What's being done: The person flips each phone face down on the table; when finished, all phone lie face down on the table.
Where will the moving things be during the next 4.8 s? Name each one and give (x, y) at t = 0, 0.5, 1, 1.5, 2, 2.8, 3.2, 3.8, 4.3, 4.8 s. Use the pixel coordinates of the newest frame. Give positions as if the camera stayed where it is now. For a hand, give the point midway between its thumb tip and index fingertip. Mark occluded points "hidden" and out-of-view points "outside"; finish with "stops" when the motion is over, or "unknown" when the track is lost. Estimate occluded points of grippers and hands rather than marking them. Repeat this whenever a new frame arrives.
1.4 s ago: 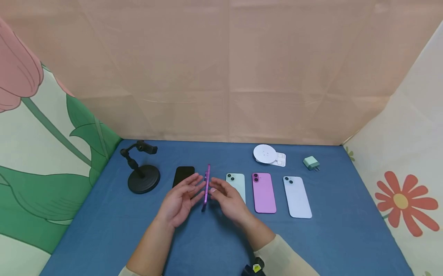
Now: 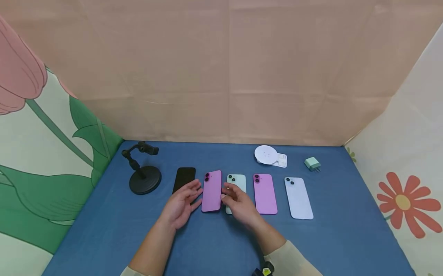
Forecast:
left hand: (194, 185) (192, 186) (191, 185) (186, 183) (175, 182) (164, 184) (164, 184) (157, 182) (160, 181) (165, 180)
right hand: (219, 190) (217, 194) (217, 195) (215, 194) (202, 195) (185, 198) (183, 198) (180, 199) (179, 197) (180, 191)

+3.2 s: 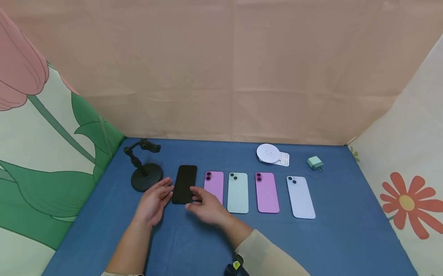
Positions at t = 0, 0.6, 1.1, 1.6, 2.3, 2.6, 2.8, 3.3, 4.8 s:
right hand: (185, 196) (182, 197) (181, 195) (182, 189) (191, 184) (195, 185) (196, 186) (194, 191) (193, 194)

